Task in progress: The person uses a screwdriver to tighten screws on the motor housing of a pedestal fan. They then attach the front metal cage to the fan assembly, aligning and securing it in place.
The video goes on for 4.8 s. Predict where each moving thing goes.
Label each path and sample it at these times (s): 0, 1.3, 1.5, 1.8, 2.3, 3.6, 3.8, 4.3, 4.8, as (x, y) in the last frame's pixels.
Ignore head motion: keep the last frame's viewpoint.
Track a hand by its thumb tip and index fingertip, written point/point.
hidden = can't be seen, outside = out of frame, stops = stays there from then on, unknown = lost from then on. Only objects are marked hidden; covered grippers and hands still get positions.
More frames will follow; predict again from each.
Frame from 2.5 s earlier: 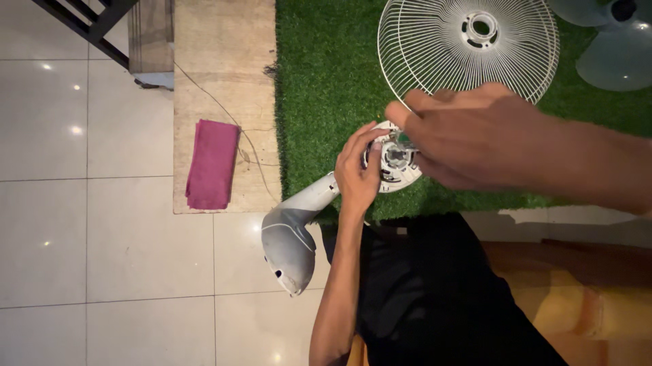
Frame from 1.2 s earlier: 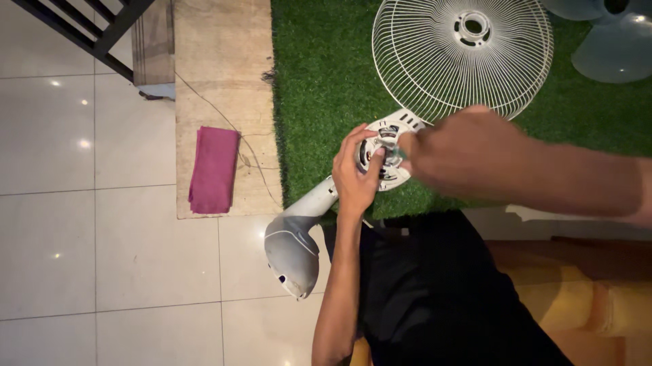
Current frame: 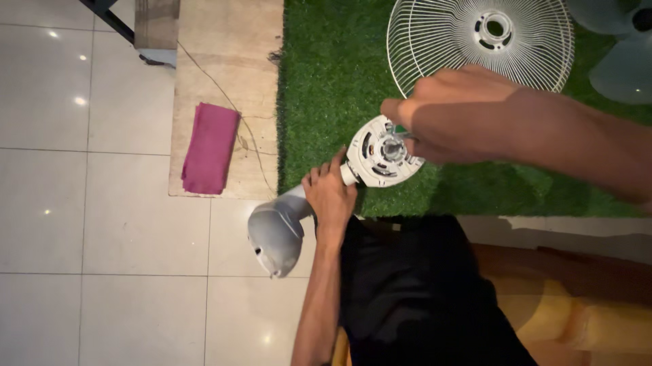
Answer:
white fan body with motor housing and base: (324, 189) (370, 174) (373, 171) (376, 168) (385, 163) (375, 164) (376, 162) (377, 158) (378, 164)
green-handled screwdriver: (397, 132) (511, 105) (519, 102) (525, 104) (526, 103) (519, 111) (514, 112) (510, 112) (507, 113)
left hand: (348, 185)/(342, 149) (379, 158)/(378, 128) (384, 154)/(380, 125) (387, 156)/(382, 129) (394, 159)/(389, 130) (383, 164)/(382, 149) (385, 157)/(385, 146) (386, 156)/(383, 142) (387, 164)/(385, 147)
right hand: (417, 144)/(411, 117) (536, 113)/(530, 90) (535, 108)/(539, 95) (550, 112)/(548, 93) (549, 98)/(553, 98) (540, 108)/(540, 115) (536, 105)/(538, 113) (536, 123)/(534, 108) (519, 121)/(534, 116)

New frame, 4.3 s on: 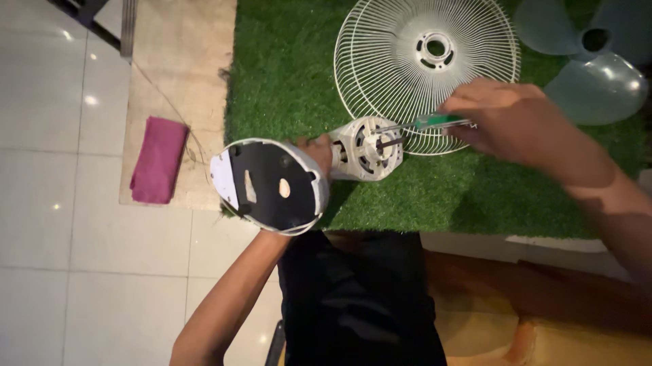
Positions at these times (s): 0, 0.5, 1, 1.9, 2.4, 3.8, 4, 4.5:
green-handled screwdriver: (426, 123) (425, 123) (428, 127) (416, 124) (420, 127) (419, 105) (416, 101) (414, 102)
left hand: (318, 164)/(315, 149) (318, 172)/(317, 155) (315, 167)/(317, 153) (314, 168)/(313, 156) (311, 171)/(312, 152) (311, 159)/(314, 135) (311, 159)/(314, 136) (315, 147)/(317, 142)
right hand: (450, 134)/(447, 119) (434, 132)/(453, 127) (443, 147)/(447, 110) (425, 123)/(452, 126) (446, 143)/(442, 116) (440, 114)/(433, 89) (439, 108)/(426, 88) (426, 105)/(432, 90)

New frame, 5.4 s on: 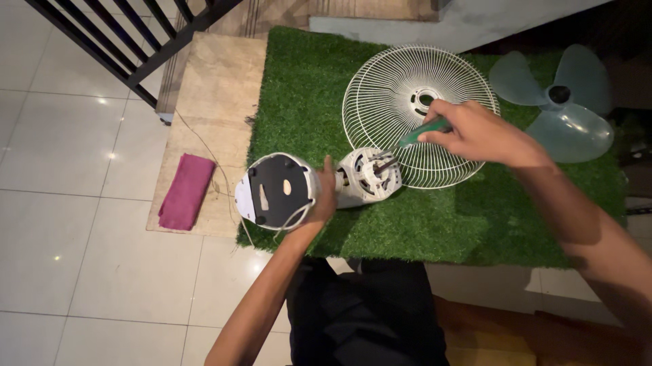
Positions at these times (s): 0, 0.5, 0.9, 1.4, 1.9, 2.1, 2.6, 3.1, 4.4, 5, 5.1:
white fan body with motor housing and base: (318, 186) (317, 193) (312, 198) (302, 202) (297, 204) (295, 203) (297, 205) (290, 212) (276, 218) stops
green-handled screwdriver: (413, 138) (407, 144) (400, 151) (384, 162) (380, 161) (382, 152) (427, 133) (415, 138) (352, 117) (294, 111) (286, 108)
left hand: (327, 180)/(323, 168) (355, 208)/(330, 157) (363, 214)/(348, 152) (360, 223)/(345, 156) (354, 219)/(332, 154) (354, 221)/(332, 155) (355, 219)/(345, 168) (354, 216)/(324, 154) (294, 174)/(293, 149) (275, 122)/(267, 114) (266, 116)/(260, 112)
right hand: (423, 140)/(431, 131) (415, 152)/(413, 134) (398, 154)/(410, 136) (386, 167)/(394, 147) (381, 175)/(379, 149) (383, 162)/(385, 141) (442, 134)/(442, 124) (449, 151)/(439, 143) (348, 132)/(344, 129) (279, 115)/(278, 117) (271, 114)/(270, 115)

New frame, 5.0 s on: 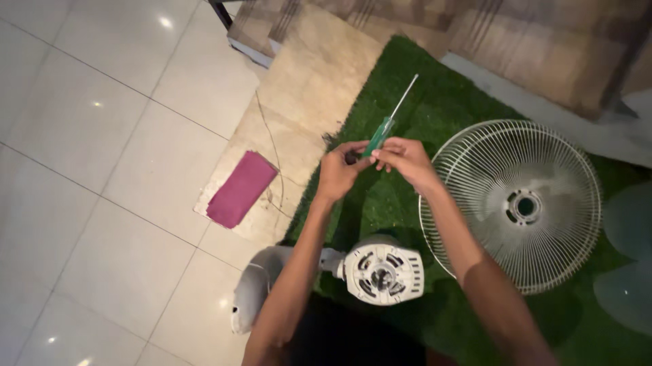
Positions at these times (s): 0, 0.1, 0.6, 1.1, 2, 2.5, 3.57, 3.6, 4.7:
green-handled screwdriver: (388, 122) (381, 113) (355, 99) (320, 85) (315, 70) stops
white plastic ring nut: (526, 206) (526, 206) (526, 206) (526, 206) (526, 206) (526, 206) (541, 227) (549, 230) (566, 320)
left hand: (369, 160)/(365, 144) (362, 147)/(357, 135) (323, 115)/(322, 105) (301, 101)/(295, 93) (339, 120)/(322, 98) (436, 176)/(430, 157) (465, 263)/(477, 227) (466, 264)/(477, 228) (456, 265)/(476, 238)
right hand: (378, 154)/(374, 153) (369, 144)/(366, 142) (337, 114)/(336, 109) (349, 119)/(349, 111) (441, 189)/(439, 178) (502, 234)/(501, 220) (532, 243)/(538, 235) (538, 244)/(544, 237) (558, 322)/(573, 317)

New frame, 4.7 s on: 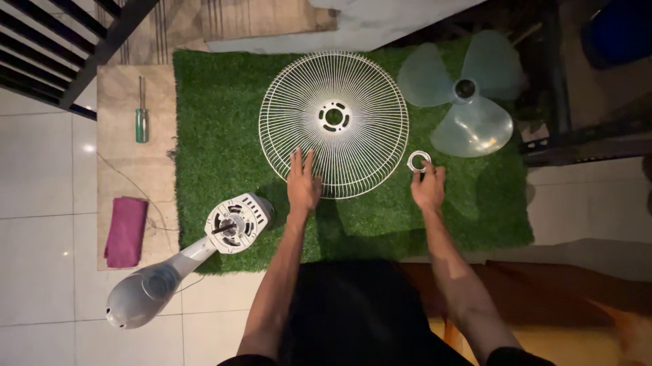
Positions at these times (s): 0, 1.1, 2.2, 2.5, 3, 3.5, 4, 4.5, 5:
white fan body with motor housing and base: (196, 253) (196, 253) (196, 253) (196, 253) (196, 253) (196, 253) (200, 247) (202, 238) (206, 239)
white wire fan cage: (334, 118) (334, 111) (336, 107) (332, 106) (298, 115) (321, 101) (290, 114) (208, 92) (195, 93)
left hand: (318, 180)/(310, 150) (286, 153)/(266, 146) (277, 150)/(269, 151) (281, 140)/(279, 136) (307, 123)/(308, 121) (237, 165)/(238, 151) (215, 222)/(202, 208) (231, 231)/(209, 209) (241, 247)/(207, 208)
right hand: (415, 167)/(423, 155) (341, 187)/(343, 147) (333, 187)/(351, 136) (321, 195)/(336, 135) (354, 154)/(363, 125) (432, 106)/(437, 92) (392, 130)/(395, 119) (315, 88)/(319, 81) (298, 89)/(306, 86)

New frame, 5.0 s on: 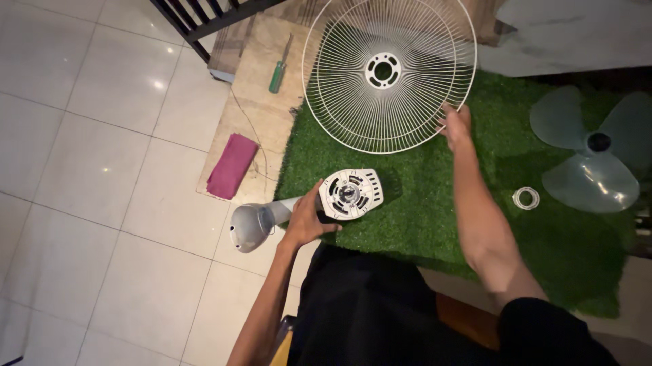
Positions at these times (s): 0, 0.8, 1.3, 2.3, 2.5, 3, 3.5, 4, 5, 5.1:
white fan body with motor housing and base: (300, 207) (298, 205) (306, 212) (386, 205) (391, 204) (383, 203) (386, 196) (404, 182) stops
white wire fan cage: (383, 71) (382, 96) (382, 96) (382, 96) (382, 96) (382, 96) (382, 96) (382, 96) (357, 65) (358, 65)
left hand: (339, 230)/(320, 180) (331, 220)/(324, 185) (333, 218)/(335, 194) (421, 218)/(424, 193) (427, 216)/(430, 195) (408, 217)/(411, 187) (392, 205)/(398, 173) (381, 164)/(382, 134) (310, 105)/(299, 101) (311, 106)/(303, 99)
right hand: (444, 100)/(448, 100) (425, 152)/(438, 141) (376, 200)/(377, 187) (475, 209)/(472, 198) (478, 208)/(477, 197) (466, 209)/(466, 197) (478, 192)/(481, 179) (474, 136)/(479, 124) (433, 103)/(440, 93) (433, 105)/(439, 96)

